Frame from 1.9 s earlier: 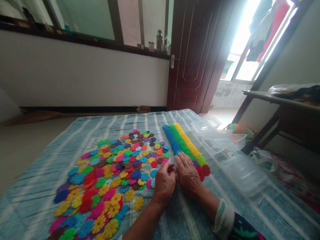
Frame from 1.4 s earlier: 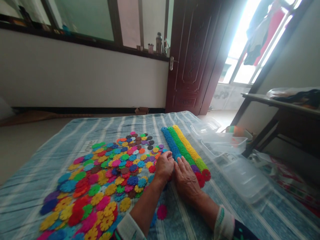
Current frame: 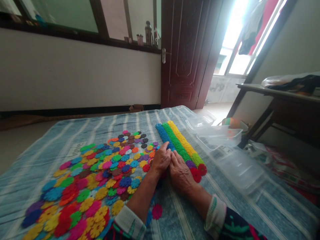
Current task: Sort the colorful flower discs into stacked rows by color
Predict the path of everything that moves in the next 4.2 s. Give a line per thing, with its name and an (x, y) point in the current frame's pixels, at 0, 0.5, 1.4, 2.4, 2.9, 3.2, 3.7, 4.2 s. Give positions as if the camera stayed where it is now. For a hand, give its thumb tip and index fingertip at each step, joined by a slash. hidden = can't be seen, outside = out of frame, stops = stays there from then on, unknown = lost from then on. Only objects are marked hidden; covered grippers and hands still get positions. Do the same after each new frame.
left hand: (169, 150)/(170, 142) (168, 150)/(171, 143) (187, 162)/(180, 150) (170, 164)/(173, 161) (169, 163)/(172, 160) (170, 162)/(172, 161) (170, 163)/(172, 162) (171, 165)/(172, 165)
right hand: (172, 167)/(166, 155) (172, 166)/(166, 154) (199, 147)/(193, 144) (180, 161)/(177, 156) (183, 158)/(180, 155) (177, 162)/(175, 155) (183, 155)/(181, 150) (197, 146)/(193, 148)

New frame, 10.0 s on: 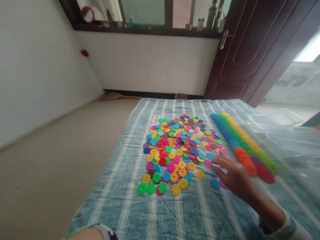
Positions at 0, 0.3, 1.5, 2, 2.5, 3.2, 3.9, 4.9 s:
pile of mixed-color flower discs: (180, 152) (179, 152) (178, 152) (176, 152) (177, 153) (176, 150) (175, 151) (172, 153)
right hand: (213, 166)/(210, 165) (184, 152)/(184, 145) (154, 155)/(157, 147) (175, 165)/(177, 151) (171, 175)/(171, 161) (199, 149)/(204, 141) (200, 133)/(206, 128) (185, 150)/(188, 141)

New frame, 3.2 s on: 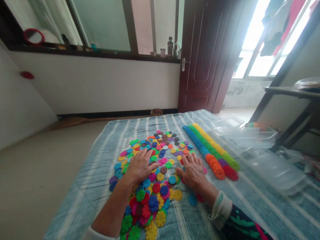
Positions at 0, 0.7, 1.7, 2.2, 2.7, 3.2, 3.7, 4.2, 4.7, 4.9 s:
pile of mixed-color flower discs: (153, 177) (152, 177) (149, 181) (146, 182) (149, 181) (147, 181) (148, 181) (146, 182) stops
left hand: (157, 164)/(151, 151) (150, 162)/(146, 153) (148, 160)/(146, 154) (146, 160)/(145, 155) (143, 160)/(144, 156) (138, 160)/(142, 155) (138, 160)/(141, 155) (141, 160)/(143, 156) stops
right hand: (177, 169)/(181, 157) (176, 150)/(182, 143) (162, 174)/(165, 163) (151, 191)/(155, 174) (169, 153)/(173, 148) (153, 157)/(156, 150) (155, 152)/(159, 148) (159, 173)/(156, 165) (170, 205)/(164, 194) (169, 204)/(165, 195)

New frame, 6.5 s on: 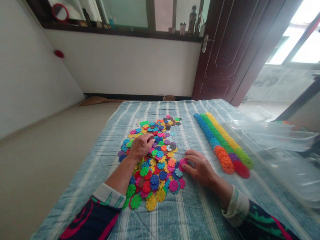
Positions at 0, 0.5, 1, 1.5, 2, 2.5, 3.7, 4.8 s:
pink flower disc: (183, 164) (183, 167) (185, 165) (178, 180) (176, 185) (179, 182) (184, 183) (193, 170)
right hand: (183, 165)/(183, 163) (184, 173)/(180, 164) (185, 169)/(183, 166) (179, 184)/(177, 182) (174, 194)/(173, 186) (178, 185)/(177, 183) (184, 185)/(187, 185) (194, 177)/(195, 173)

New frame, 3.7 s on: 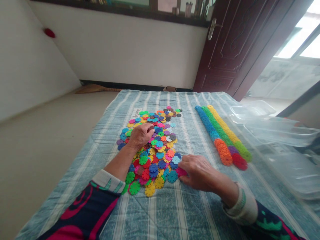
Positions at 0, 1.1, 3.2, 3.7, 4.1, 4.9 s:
pink flower disc: (181, 172) (191, 161) hidden (189, 108) stops
right hand: (182, 174)/(184, 174) (191, 168)/(193, 163) (190, 111)/(189, 108) (181, 107)/(180, 105) (168, 115)/(169, 112) (162, 109)/(163, 106)

